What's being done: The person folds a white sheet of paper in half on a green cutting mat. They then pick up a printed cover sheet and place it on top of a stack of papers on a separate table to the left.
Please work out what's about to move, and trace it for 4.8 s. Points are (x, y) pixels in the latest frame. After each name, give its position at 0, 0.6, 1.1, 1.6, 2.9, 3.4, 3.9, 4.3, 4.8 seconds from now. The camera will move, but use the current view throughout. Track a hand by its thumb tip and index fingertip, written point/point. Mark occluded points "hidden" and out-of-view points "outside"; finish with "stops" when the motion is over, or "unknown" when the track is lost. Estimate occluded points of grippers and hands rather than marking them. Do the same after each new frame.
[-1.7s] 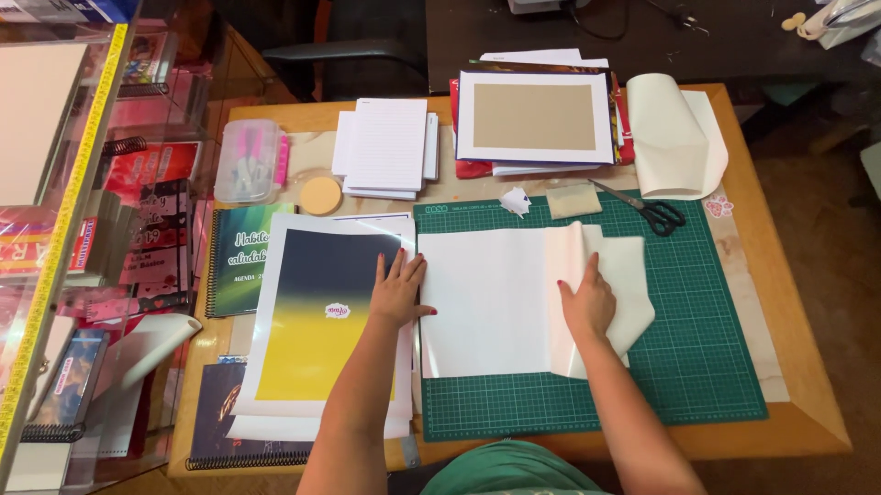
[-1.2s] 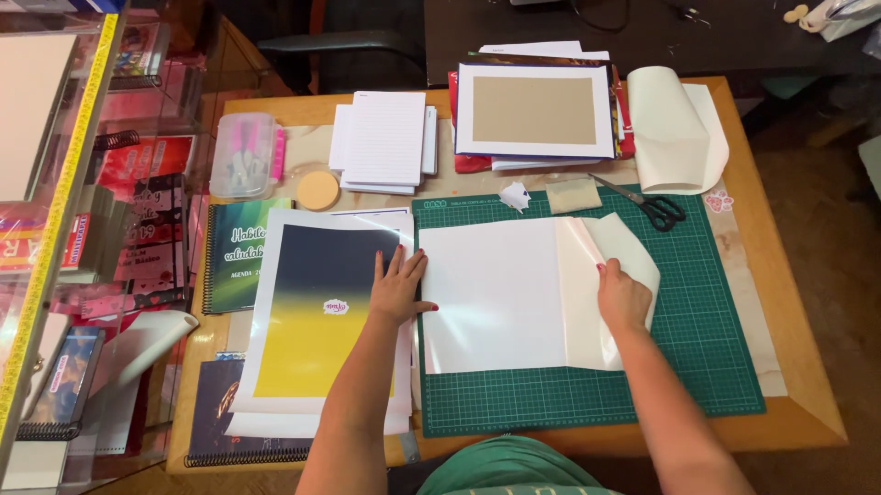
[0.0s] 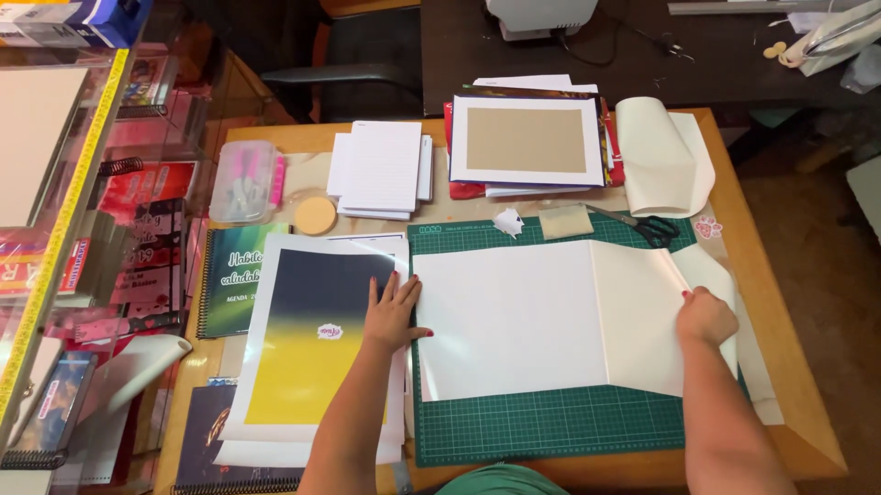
cream backing paper: (665, 313) (687, 303) (720, 294) (725, 232) (643, 169) (662, 183) stops
white cover sheet with blue print: (509, 319) (514, 310) (516, 309) (522, 328) (523, 330) (521, 330) (517, 328) (525, 332) (525, 330)
right hand: (693, 294)/(694, 301) (752, 284)/(755, 293) (790, 275)/(792, 285) (768, 200)/(775, 219) (660, 190)/(647, 159) (605, 219)/(601, 197) (603, 331)/(610, 316) (603, 338)/(633, 329) (603, 328)/(626, 318)

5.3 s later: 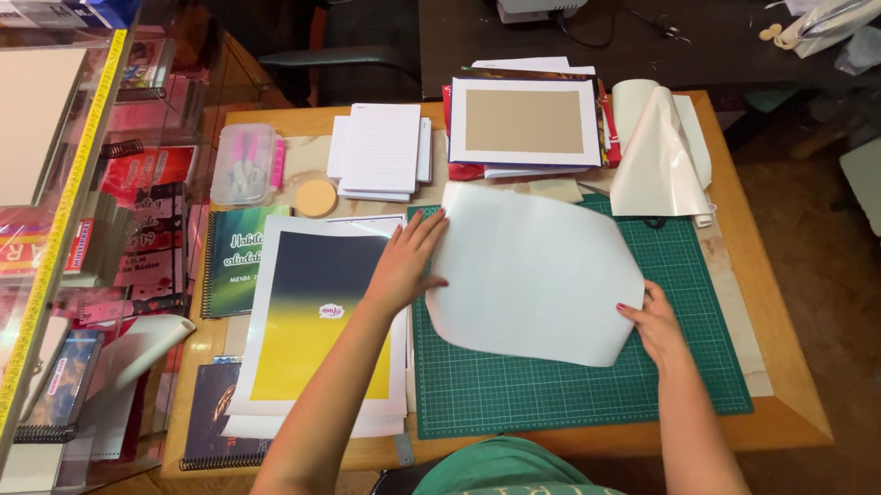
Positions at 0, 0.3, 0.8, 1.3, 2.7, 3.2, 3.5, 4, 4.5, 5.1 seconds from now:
white cover sheet with blue print: (533, 275) (536, 231) (564, 220) (602, 179) (550, 180) (412, 216) (334, 266) (111, 349) outside outside
left hand: (442, 288)/(445, 221) (439, 252)/(451, 177) (448, 260)/(422, 197) (475, 265)/(413, 211) (452, 322)/(438, 286) (376, 358)/(367, 333) (321, 385)/(313, 370) (109, 466)/(111, 438) outside outside
right hand: (616, 311)/(636, 281) (627, 290)/(647, 263) (681, 232)/(715, 183) (732, 146)/(741, 69) (631, 92)/(578, 34) (436, 128)/(374, 85) (352, 177)/(294, 144) (127, 226)/(70, 180) (1, 250)/outside outside

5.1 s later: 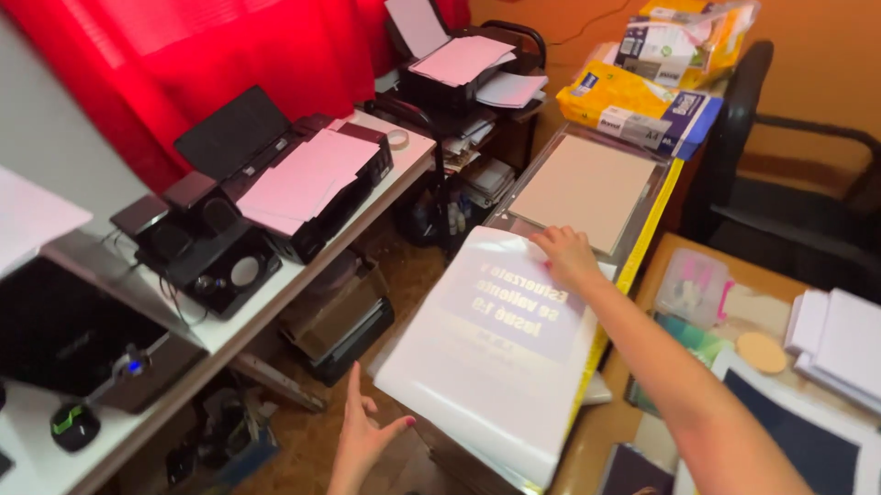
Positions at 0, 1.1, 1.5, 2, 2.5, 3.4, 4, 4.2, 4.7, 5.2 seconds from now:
white cover sheet with blue print: (493, 351) (492, 337) (450, 405) stops
beige cardboard sheet: (584, 190) (584, 190) (584, 190) (584, 190) (587, 187) (544, 299) (511, 357) (512, 357) (525, 340) (525, 346)
left hand: (411, 414)/(352, 363) (481, 254)/(484, 248) (499, 223)/(501, 217) (532, 221)/(523, 206) (521, 206)/(510, 195) (490, 207)/(512, 237) (494, 258)/(495, 266) (493, 262)/(494, 268) (504, 248)/(503, 257) (498, 249)/(498, 261)
right hand: (548, 260)/(532, 238) (593, 300)/(594, 297) (605, 265)/(616, 254) (589, 253)/(618, 239) (619, 239)/(645, 233) (606, 305)/(622, 298) (597, 316)/(594, 325) (599, 313)/(594, 320) (608, 299)/(603, 313) (608, 306)/(604, 315)

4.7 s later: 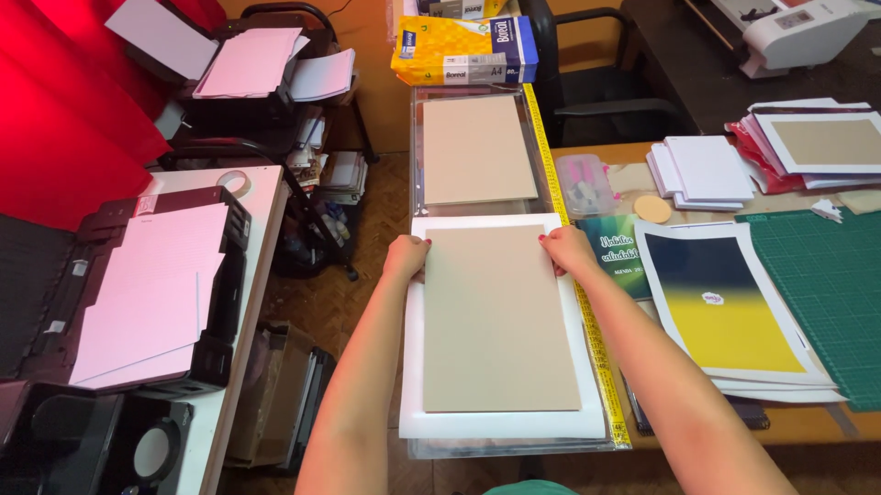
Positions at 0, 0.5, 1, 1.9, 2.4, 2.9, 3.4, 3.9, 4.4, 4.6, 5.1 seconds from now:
left hand: (427, 244)/(431, 253) (426, 250)/(431, 260) (426, 250)/(431, 265) (430, 254)/(425, 266) (429, 249)/(425, 280) (425, 256)/(424, 273) (424, 255)/(426, 271) (423, 262)/(421, 264) (424, 257)/(421, 257) stops
right hand: (541, 239)/(542, 252) (546, 244)/(544, 253) (544, 244)/(545, 255) (545, 248)/(547, 259) (545, 249)/(546, 259) (543, 249)/(549, 263) stops

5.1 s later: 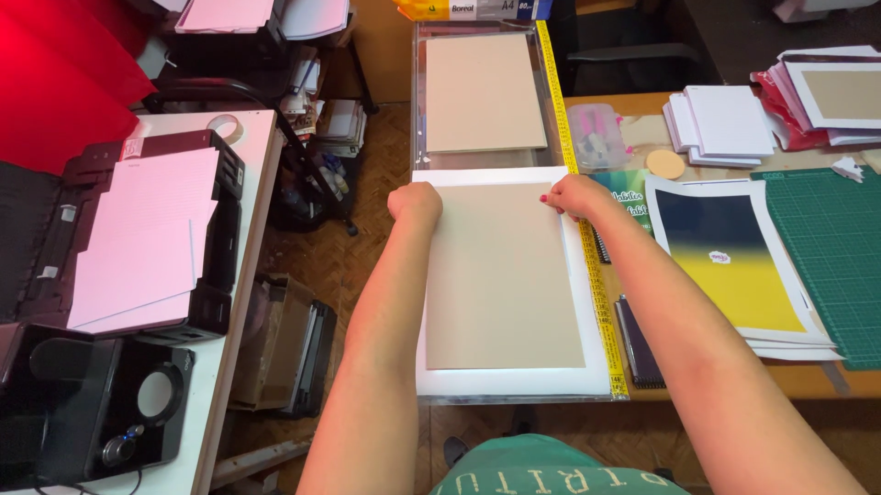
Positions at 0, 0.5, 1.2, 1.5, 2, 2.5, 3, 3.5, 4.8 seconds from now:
white cover sheet with blue print: (509, 382) (509, 382) (509, 382) (509, 382) (499, 380) (486, 380) (532, 246) (747, 260) outside
beige cardboard sheet: (501, 272) (501, 272) (499, 269) (497, 271) (495, 272) (484, 275) (538, 242) (748, 269) hidden
left hand: (426, 201)/(424, 205) (426, 202)/(424, 207) (436, 203)/(434, 207) (481, 231)/(483, 201) (426, 220)/(398, 214) (430, 228)/(416, 222) (495, 221)/(471, 185) (730, 235)/(698, 201) (843, 283)/(836, 278)
right hand: (545, 199)/(556, 214) (546, 198)/(556, 214) (539, 188)/(559, 197) (492, 242)/(495, 213) (503, 239)/(511, 206) (495, 241)/(506, 216) (576, 215)/(614, 165) (807, 251)/(878, 204) outside

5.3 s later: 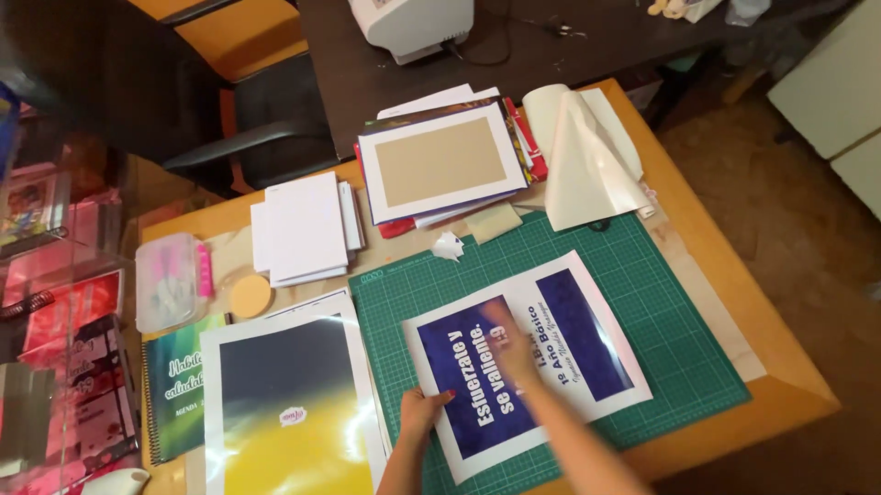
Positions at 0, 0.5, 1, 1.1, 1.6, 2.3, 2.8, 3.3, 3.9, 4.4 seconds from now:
white cover sheet with blue print: (526, 363) (527, 365) (528, 365) (526, 366) (530, 361) (528, 361) (514, 335) stops
left hand: (453, 397)/(448, 385) (454, 397)/(448, 387) (457, 396)/(452, 386) (455, 396)/(450, 385) (454, 398)/(451, 389) (457, 394)/(450, 390) (446, 369)/(438, 367) stops
right hand: (487, 339)/(487, 305) (506, 324)/(501, 287) (518, 304)/(524, 275) (543, 293)/(551, 265) (431, 361)/(425, 322) (528, 341)/(533, 311) (457, 356)/(456, 326) (545, 318)/(542, 291) (507, 348)/(500, 318) (570, 297)/(560, 278)

